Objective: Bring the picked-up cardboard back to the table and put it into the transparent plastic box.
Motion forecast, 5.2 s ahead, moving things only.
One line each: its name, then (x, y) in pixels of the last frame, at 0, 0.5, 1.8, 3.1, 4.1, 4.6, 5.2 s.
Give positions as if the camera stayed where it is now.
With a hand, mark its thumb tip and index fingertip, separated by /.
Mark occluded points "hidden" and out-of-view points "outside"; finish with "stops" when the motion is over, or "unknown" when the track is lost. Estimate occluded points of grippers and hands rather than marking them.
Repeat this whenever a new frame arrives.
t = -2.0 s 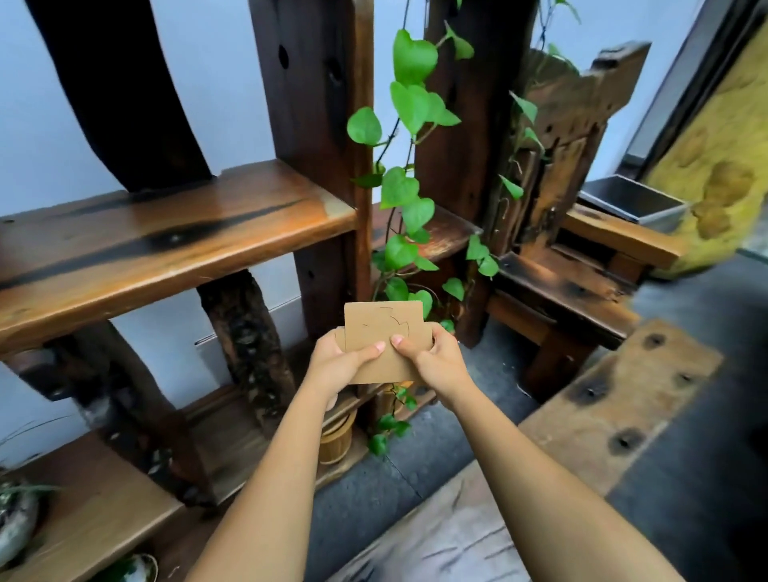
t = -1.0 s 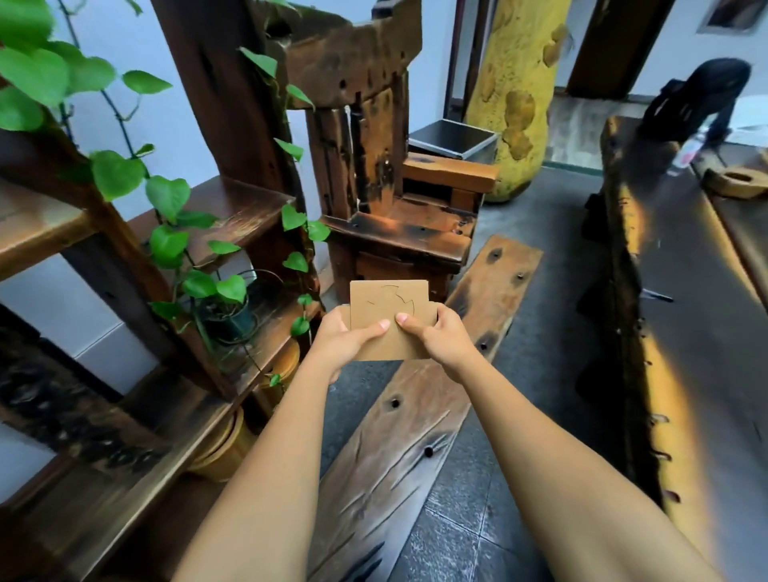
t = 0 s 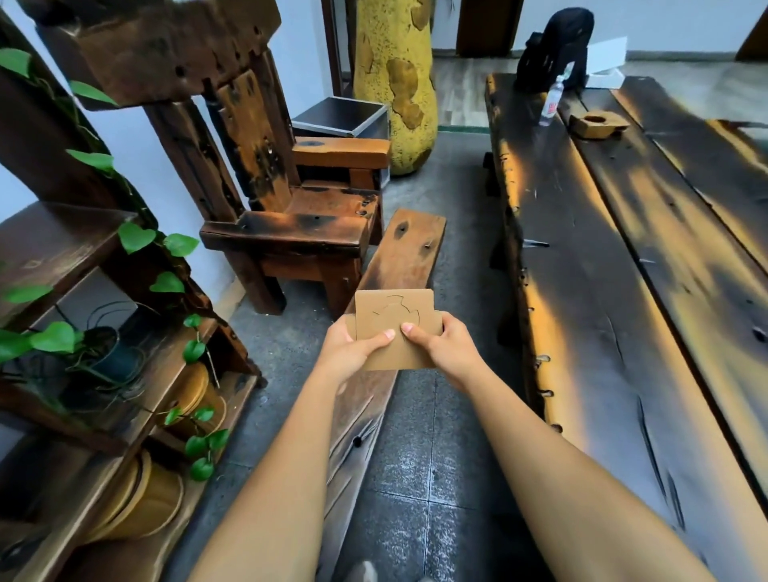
stack of brown die-cut cardboard cards: (395, 329) (435, 322) (562, 381) outside outside outside outside
left hand: (391, 336)/(372, 323) (428, 327)/(412, 311) (556, 382)/(543, 355) outside outside outside outside
right hand: (404, 327)/(418, 320) (441, 321)/(458, 319) (574, 382)/(595, 390) outside outside outside outside

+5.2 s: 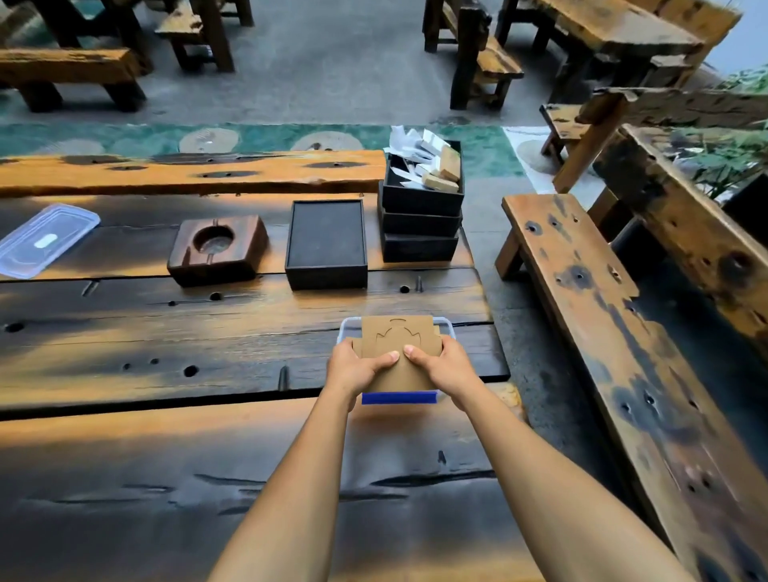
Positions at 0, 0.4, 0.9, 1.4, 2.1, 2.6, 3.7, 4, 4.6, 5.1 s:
stack of brown die-cut cardboard cards: (398, 352) (418, 348) (418, 348) (416, 349) (416, 348) (417, 346) (401, 345) stops
left hand: (398, 357)/(375, 348) (421, 351)/(396, 346) (421, 351)/(395, 347) (418, 351)/(377, 340) (423, 346)/(398, 353) (425, 345)/(399, 350) (398, 377)/(389, 326) (390, 379)/(378, 323) (396, 369)/(377, 336) (400, 368)/(377, 334)
right hand: (405, 348)/(417, 345) (427, 344)/(446, 333) (437, 354)/(446, 340) (434, 355)/(444, 344) (435, 355)/(446, 346) (434, 352)/(444, 344) (410, 380)/(424, 319) (423, 383)/(418, 315) (408, 368)/(417, 335) (399, 365)/(408, 333)

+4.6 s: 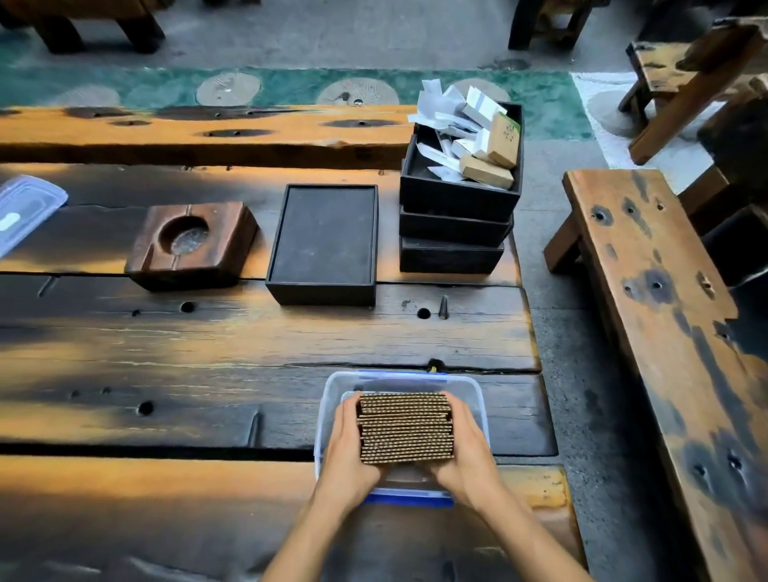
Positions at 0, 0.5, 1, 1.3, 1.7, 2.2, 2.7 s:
stack of brown die-cut cardboard cards: (406, 427) (403, 417) (404, 415) (402, 420) (400, 450) (419, 430) (431, 422)
left hand: (395, 452)/(374, 399) (402, 449)/(375, 390) (394, 452)/(373, 399) (392, 468)/(372, 400) (393, 482)/(364, 443) (420, 450)/(390, 434) (428, 435)/(398, 410)
right hand: (412, 454)/(430, 401) (400, 445)/(417, 398) (404, 455)/(422, 389) (408, 466)/(421, 396) (406, 473)/(424, 422) (433, 460)/(483, 401) (444, 468)/(470, 400)

